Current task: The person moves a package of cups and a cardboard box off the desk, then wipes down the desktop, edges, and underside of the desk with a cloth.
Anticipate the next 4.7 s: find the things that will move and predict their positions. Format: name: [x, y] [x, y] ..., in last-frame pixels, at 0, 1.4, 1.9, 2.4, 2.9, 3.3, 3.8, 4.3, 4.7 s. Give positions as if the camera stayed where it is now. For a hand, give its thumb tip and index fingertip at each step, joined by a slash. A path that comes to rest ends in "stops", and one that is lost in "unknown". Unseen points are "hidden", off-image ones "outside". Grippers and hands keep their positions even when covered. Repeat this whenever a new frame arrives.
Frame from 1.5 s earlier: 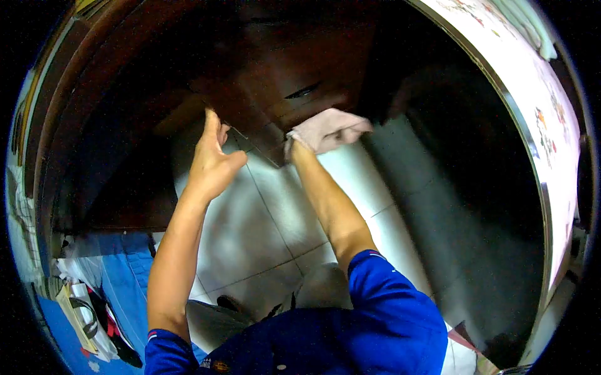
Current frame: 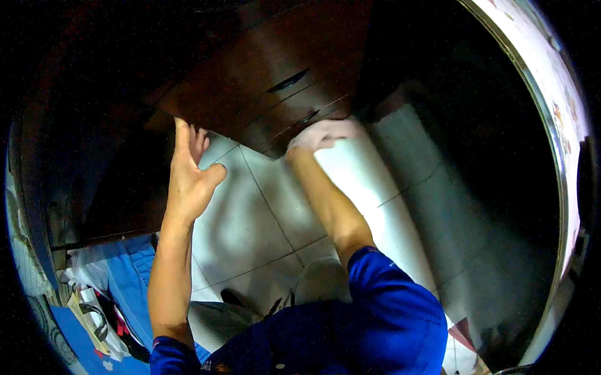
pink cloth: [322, 133] [325, 77] [353, 64] [256, 92] [140, 258] [107, 266] [79, 274] [85, 246] [92, 259]
left hand: [218, 169]/[182, 108] [227, 205]/[192, 136] [216, 217]/[185, 145] [242, 219]/[236, 182] [157, 259]/[146, 242] [115, 254]/[108, 250] [91, 277]/[90, 268] [99, 248]/[97, 244] [106, 264]/[105, 266]
right hand: [326, 125]/[334, 121] [256, 107]/[266, 104] [276, 92]/[285, 80] [213, 134]/[224, 114] [146, 277]/[133, 270] [129, 309]/[117, 296] [156, 291]/[156, 284] [172, 297]/[173, 291] [198, 291]/[198, 285]

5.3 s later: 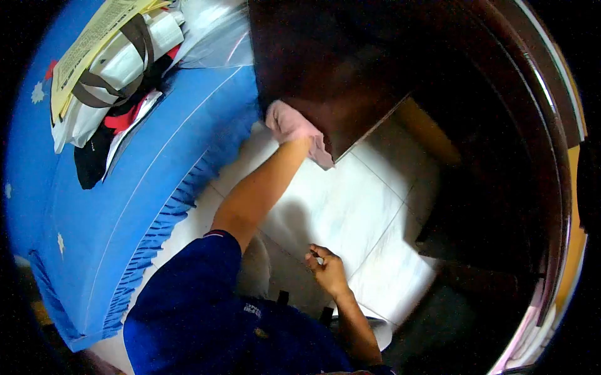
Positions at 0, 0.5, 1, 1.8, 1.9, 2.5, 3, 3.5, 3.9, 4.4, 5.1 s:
pink cloth: [298, 128] [269, 129] [277, 108] [326, 161] [326, 164] [317, 155] [322, 166] [333, 171] [357, 153] [376, 170] [383, 119]
left hand: [295, 98]/[296, 103] [270, 106]/[270, 109] [286, 92]/[286, 87] [325, 171]/[329, 168] [327, 174]/[329, 172] [327, 148]/[321, 142] [320, 145]/[329, 161] [336, 149]/[355, 177] [374, 179]/[371, 171] [373, 217]/[391, 197] [318, 187]/[334, 178]
right hand: [308, 258]/[311, 249] [308, 257]/[312, 249] [305, 257]/[308, 245] [304, 270]/[307, 261] [302, 270]/[306, 262] [300, 270]/[303, 261] [298, 268]/[303, 259] [312, 247]/[322, 232] [345, 215]/[351, 198] [407, 169]/[398, 153] [379, 126]/[376, 112]

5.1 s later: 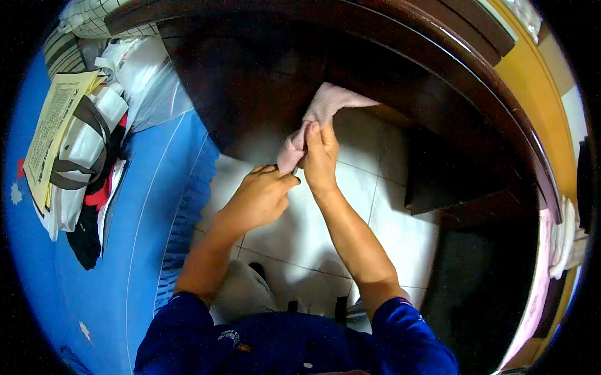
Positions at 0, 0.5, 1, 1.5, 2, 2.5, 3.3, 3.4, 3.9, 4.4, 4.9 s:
pink cloth: [317, 114] [321, 127] [336, 115] [334, 150] [384, 86] [473, 152] [508, 182] [507, 182] [399, 95] [473, 138] [284, 96]
left hand: [282, 196]/[293, 183] [285, 185]/[298, 178] [306, 168]/[317, 156] [325, 153]/[320, 144] [320, 130]/[306, 88] [329, 167]/[330, 131] [351, 175]/[360, 148] [357, 176]/[365, 148] [341, 168]/[341, 135] [333, 165]/[335, 134] [240, 106]/[267, 84]
right hand: [315, 122]/[311, 110] [317, 127]/[309, 117] [322, 121]/[316, 106] [346, 157]/[337, 147] [340, 111]/[345, 87] [459, 160]/[463, 151] [505, 170]/[501, 170] [505, 169]/[501, 166] [381, 118]/[374, 103] [452, 138]/[459, 131] [286, 166]/[277, 144]

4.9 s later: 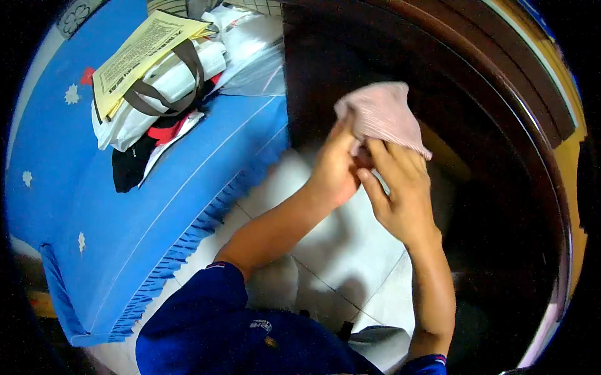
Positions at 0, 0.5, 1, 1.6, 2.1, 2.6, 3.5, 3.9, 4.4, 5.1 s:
pink cloth: [383, 114] [267, 14] [454, 104] [550, 292] [550, 295] [551, 294] [479, 150] [312, 24] [516, 209] [551, 311]
left hand: [344, 108]/[369, 99] [239, 6]/[253, 1] [441, 81]/[461, 92] [555, 280]/[555, 288] [544, 313]/[543, 305] [505, 304]/[510, 294] [404, 222]/[406, 215] [363, 183]/[373, 180] [390, 200]/[391, 197] [433, 257]/[433, 251]
right hand: [367, 173]/[367, 151] [395, 240]/[393, 229] [426, 269]/[424, 259] [475, 291]/[475, 283] [545, 306]/[550, 298] unknown

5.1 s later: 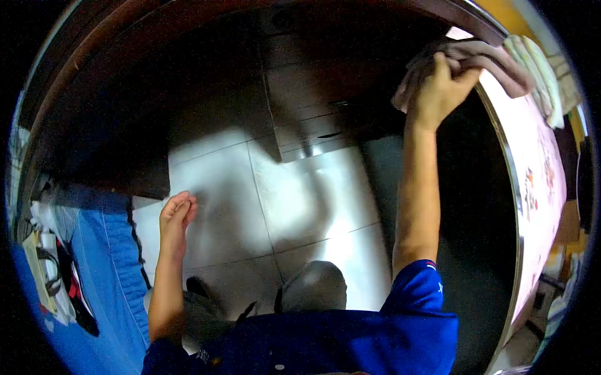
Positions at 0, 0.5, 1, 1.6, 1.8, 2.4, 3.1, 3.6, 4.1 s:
pink cloth: [465, 58] [290, 132] [217, 173] [267, 100] [272, 139] [216, 158] [104, 174] [164, 194] [143, 224]
left hand: [186, 202]/[188, 195] [203, 210]/[204, 199] [199, 168]/[220, 159] [269, 110]/[286, 110] [281, 141]/[286, 150] [200, 162]/[224, 145] [122, 232]/[126, 220] [124, 229]/[128, 221] [137, 217]/[145, 212]
right hand: [434, 56]/[451, 49] [292, 137]/[289, 116] [222, 155]/[210, 142] [259, 65]/[247, 37] [266, 64]/[255, 35] [243, 95]/[231, 59] [100, 174]/[101, 162] [162, 187]/[159, 189] [140, 226]/[140, 215]

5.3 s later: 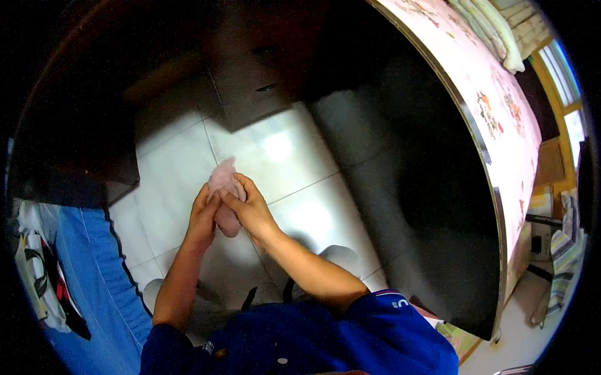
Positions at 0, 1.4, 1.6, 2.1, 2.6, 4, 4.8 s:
pink cloth: [225, 192] [325, 94] [340, 104] [331, 3] [315, 88] [322, 113] [304, 110]
left hand: [214, 189]/[220, 178] [324, 82]/[328, 85] [332, 89]/[335, 89] [278, 105]/[283, 101] [275, 118]/[282, 114] [269, 128]/[276, 127] [295, 123]/[300, 126]
right hand: [226, 191]/[232, 177] [354, 157]/[354, 155] [340, 120]/[349, 122] [326, 17]/outside [317, 97]/[309, 83] [322, 121]/[316, 111] [302, 116]/[319, 121]

